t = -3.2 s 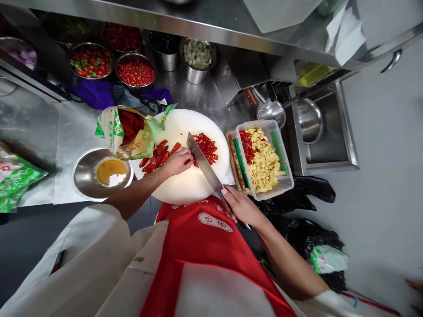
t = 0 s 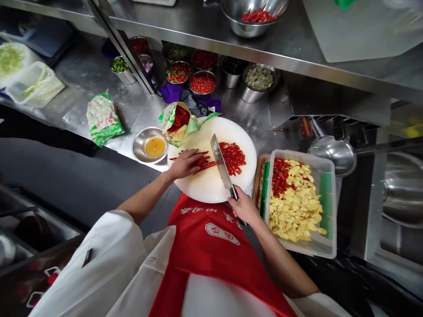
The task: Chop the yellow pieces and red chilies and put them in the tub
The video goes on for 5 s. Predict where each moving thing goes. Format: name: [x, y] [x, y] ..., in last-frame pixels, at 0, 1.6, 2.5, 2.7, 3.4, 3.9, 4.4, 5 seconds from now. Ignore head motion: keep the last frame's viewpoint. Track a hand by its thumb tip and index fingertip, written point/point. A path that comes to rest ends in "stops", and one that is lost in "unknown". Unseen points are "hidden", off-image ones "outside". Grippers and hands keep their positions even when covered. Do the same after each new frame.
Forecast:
steel cleaver with black handle: [222, 166] hidden [216, 170] [217, 168] [210, 166] [211, 156] [209, 175] [208, 180]
left hand: [197, 168]/[202, 156] [183, 170]/[182, 166] [196, 175]/[202, 164] [199, 172]/[205, 166] [203, 172]/[205, 170] [202, 173]/[204, 170] [202, 171]/[202, 170] [199, 171]/[200, 170]

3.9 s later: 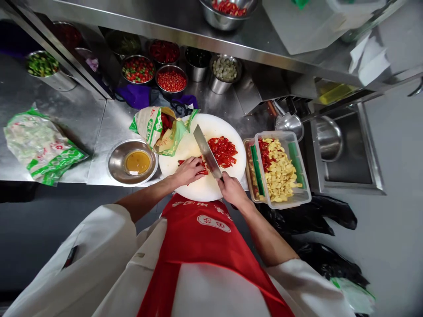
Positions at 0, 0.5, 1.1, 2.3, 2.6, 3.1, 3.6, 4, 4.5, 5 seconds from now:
steel cleaver with black handle: [209, 155] [213, 174] [214, 179] [207, 169] [208, 181] [203, 179] [200, 167] [195, 173] [201, 188] [202, 165]
small bunch of red chilies: [200, 167] [199, 169] [199, 171] [196, 171] [197, 174] [195, 174] [194, 173] [192, 176] [190, 178] [195, 173]
left hand: [204, 174]/[203, 170] [202, 172]/[201, 172] [200, 173]/[199, 172] [196, 181]/[196, 177] [196, 180]/[197, 178] [193, 182]/[193, 178] stops
right hand: [219, 179]/[219, 180] [221, 196]/[222, 197] [222, 202]/[223, 203] [216, 196]/[218, 196] [215, 203]/[216, 204] [216, 207]/[218, 208] [208, 194]/[211, 195] [206, 199]/[208, 201] [211, 213]/[213, 215] [209, 189]/[213, 193]

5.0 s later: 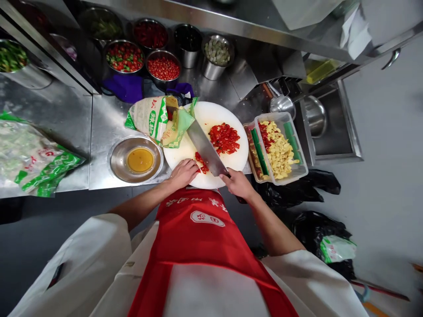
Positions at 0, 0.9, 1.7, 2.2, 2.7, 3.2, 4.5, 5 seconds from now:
steel cleaver with black handle: [209, 153] [221, 176] [273, 162] [296, 159] [261, 161] [242, 147] [273, 148] [235, 156]
small bunch of red chilies: [202, 163] [214, 155] [283, 129] [273, 128] hidden hidden hidden hidden
pile of chopped red chilies: [224, 138] [224, 138] [224, 138] [224, 138] [224, 138] [220, 137] [269, 135] [269, 135]
left hand: [198, 172]/[199, 170] [218, 163]/[219, 149] [286, 135]/[286, 125] [284, 139]/[284, 137] [230, 126]/[225, 120] [237, 135]/[232, 126] [219, 122]/[215, 116] [228, 147]/[221, 138]
right hand: [220, 175]/[224, 179] [220, 192]/[220, 196] [270, 176]/[265, 179] [296, 175]/[296, 178] [264, 182]/[265, 183] [243, 166]/[243, 165] [276, 170]/[274, 175] [242, 173]/[241, 174]

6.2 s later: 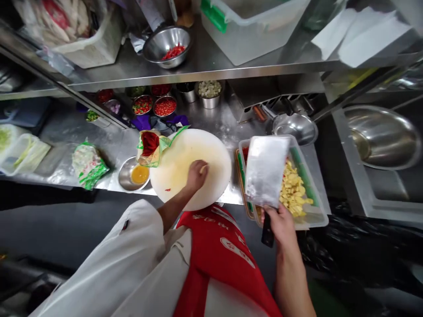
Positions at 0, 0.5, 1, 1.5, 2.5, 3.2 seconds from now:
steel cleaver with black handle: [266, 176] [223, 183] [222, 181] [165, 185] [222, 173] [168, 170]
open green and white chili bag: [152, 146] [152, 146] [152, 146] [152, 146] [148, 145] [138, 135]
left hand: [207, 167]/[209, 166] [177, 186]/[178, 187] [221, 174]/[224, 169] [140, 204]/[147, 207] [141, 151]/[143, 149] [126, 126]/[126, 131]
right hand: [263, 204]/[265, 208] [224, 200]/[230, 203] [223, 197]/[230, 201] [166, 199]/[172, 200] [218, 186]/[227, 191] [170, 180]/[176, 182]

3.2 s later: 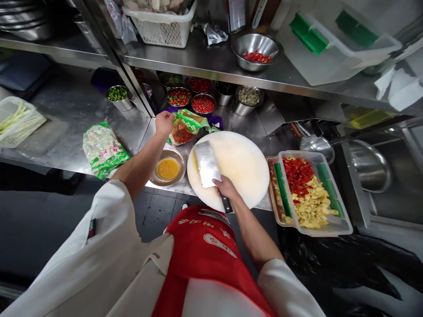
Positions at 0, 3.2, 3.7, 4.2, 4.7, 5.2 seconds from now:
steel cleaver with black handle: [209, 168] [253, 184] [253, 182] [257, 181] [263, 178] [262, 180]
open green and white chili bag: [184, 126] [229, 137] stops
large handful of whole red chilies: hidden [184, 133] [201, 139] [228, 162] [227, 157] [227, 161]
left hand: [174, 115]/[173, 119] [186, 134]/[183, 128] [205, 142]/[201, 134] [224, 173]/[233, 165] [230, 171]/[234, 155] [227, 181]/[228, 169]
right hand: [211, 179]/[217, 182] [257, 199]/[259, 203] [256, 198]/[259, 200] [260, 197]/[261, 200] [267, 207]/[264, 189] [266, 210]/[264, 191]

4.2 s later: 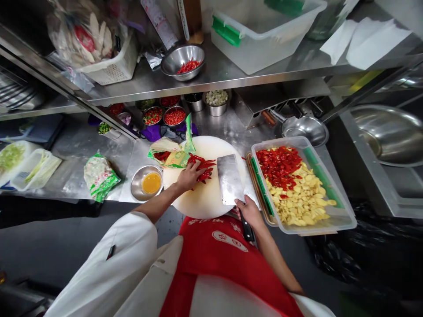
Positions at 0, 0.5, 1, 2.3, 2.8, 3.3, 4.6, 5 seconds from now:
left hand: [198, 180]/[207, 170] [206, 176]/[207, 160] [203, 188]/[203, 175] [208, 192]/[212, 180] [193, 165]/[193, 162] [208, 158]/[209, 154] [212, 188]/[209, 177] [212, 186]/[218, 176]
right hand: [234, 199]/[238, 202] [236, 210]/[238, 190] [237, 212]/[239, 192] [238, 211]/[239, 192] [238, 209]/[239, 191] [238, 210]/[239, 192] [237, 209]/[235, 196] [237, 208]/[235, 195]

